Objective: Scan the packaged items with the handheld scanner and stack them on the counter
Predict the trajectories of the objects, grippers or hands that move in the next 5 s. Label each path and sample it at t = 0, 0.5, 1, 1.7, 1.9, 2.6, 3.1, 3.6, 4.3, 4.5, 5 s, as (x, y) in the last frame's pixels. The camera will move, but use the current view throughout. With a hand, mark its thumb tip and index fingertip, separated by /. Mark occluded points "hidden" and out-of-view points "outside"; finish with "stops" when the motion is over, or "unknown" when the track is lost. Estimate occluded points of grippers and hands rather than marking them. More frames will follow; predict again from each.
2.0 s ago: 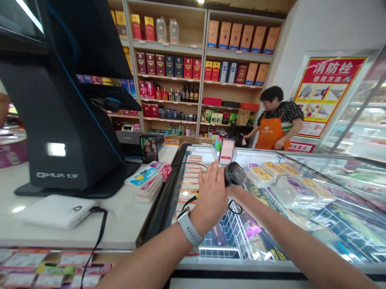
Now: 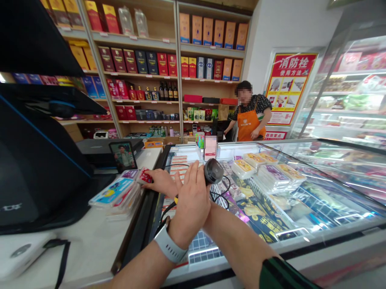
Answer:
red-label plastic packet: (146, 177) hidden hidden (225, 169) (225, 169) (225, 168) (226, 169) (226, 170) (234, 162) (246, 162) (244, 162)
left hand: (204, 183)/(203, 166) (206, 184)/(205, 166) (205, 182)/(203, 165) (204, 182)/(201, 168) (205, 183)/(203, 168) (207, 184)/(205, 169) (208, 185)/(207, 170) stops

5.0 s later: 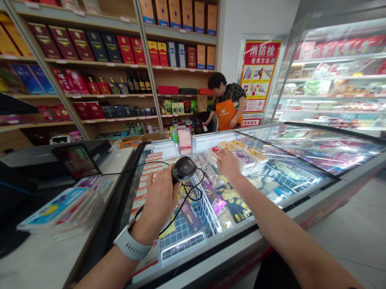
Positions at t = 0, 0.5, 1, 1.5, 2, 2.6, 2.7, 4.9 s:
black handheld barcode scanner: (184, 169) (183, 169) (181, 167) (178, 165) (176, 162) (165, 158) (165, 159) (178, 164)
left hand: (177, 181)/(175, 166) (175, 181)/(174, 165) (173, 180)/(172, 165) (172, 180)/(169, 162) (166, 181)/(163, 158) (156, 183)/(150, 155) (156, 183)/(151, 155) (170, 182)/(167, 160)
right hand: (220, 159)/(216, 156) (216, 158)/(211, 155) (206, 165)/(203, 164) (191, 177)/(188, 175) unknown

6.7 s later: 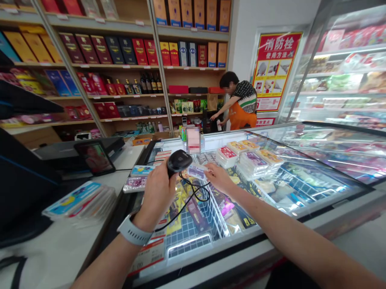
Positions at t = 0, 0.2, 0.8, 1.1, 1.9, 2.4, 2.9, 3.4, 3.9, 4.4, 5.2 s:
black handheld barcode scanner: (179, 162) (179, 162) (181, 163) (185, 164) (188, 166) (190, 166) stops
purple-label plastic packet: (197, 172) (199, 171) (203, 157) (204, 156) (206, 153) (206, 153) (206, 154) (205, 155) (205, 154) (216, 147) (227, 149)
left hand: (175, 172)/(171, 158) (176, 172)/(172, 158) (177, 174)/(175, 158) (179, 175)/(177, 160) (183, 177)/(181, 161) (184, 178)/(181, 162) (184, 178)/(182, 163) (185, 179)/(183, 163) stops
right hand: (206, 172)/(202, 169) (207, 172)/(205, 171) (210, 161)/(210, 160) (211, 160)/(210, 159) (214, 158)/(213, 157) (214, 158)/(213, 157) (214, 159)/(213, 157) (213, 158)/(213, 157) (213, 158)/(212, 158) (223, 153)/(222, 148) (230, 156)/(227, 152)

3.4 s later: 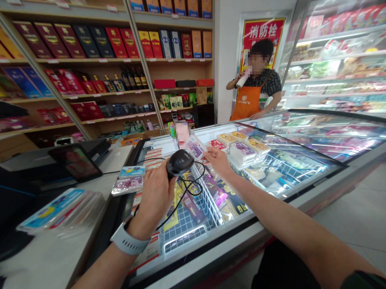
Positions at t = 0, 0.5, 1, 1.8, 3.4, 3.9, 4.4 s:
purple-label plastic packet: (195, 149) (194, 149) (205, 141) (216, 142) stops
right hand: (202, 152)/(202, 151) (202, 152)/(202, 152) (212, 146)/(211, 141) (219, 149)/(216, 145) unknown

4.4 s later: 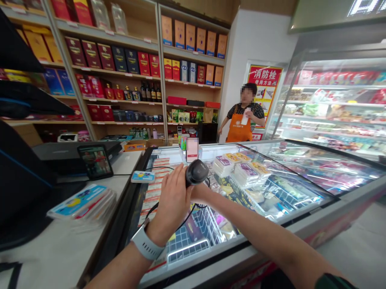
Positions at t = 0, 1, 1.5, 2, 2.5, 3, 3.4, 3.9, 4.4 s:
purple-label plastic packet: hidden (205, 168) (205, 169) (206, 169) (205, 168) (205, 168) (206, 167) (229, 177) (228, 181)

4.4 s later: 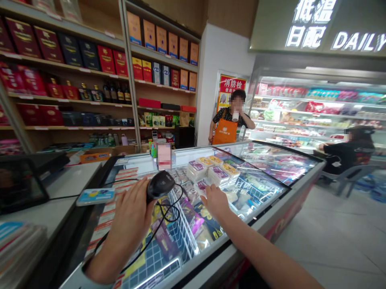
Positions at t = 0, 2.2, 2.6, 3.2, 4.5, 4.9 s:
blue-label plastic packet: (96, 196) hidden hidden (176, 174) (180, 173) (181, 172)

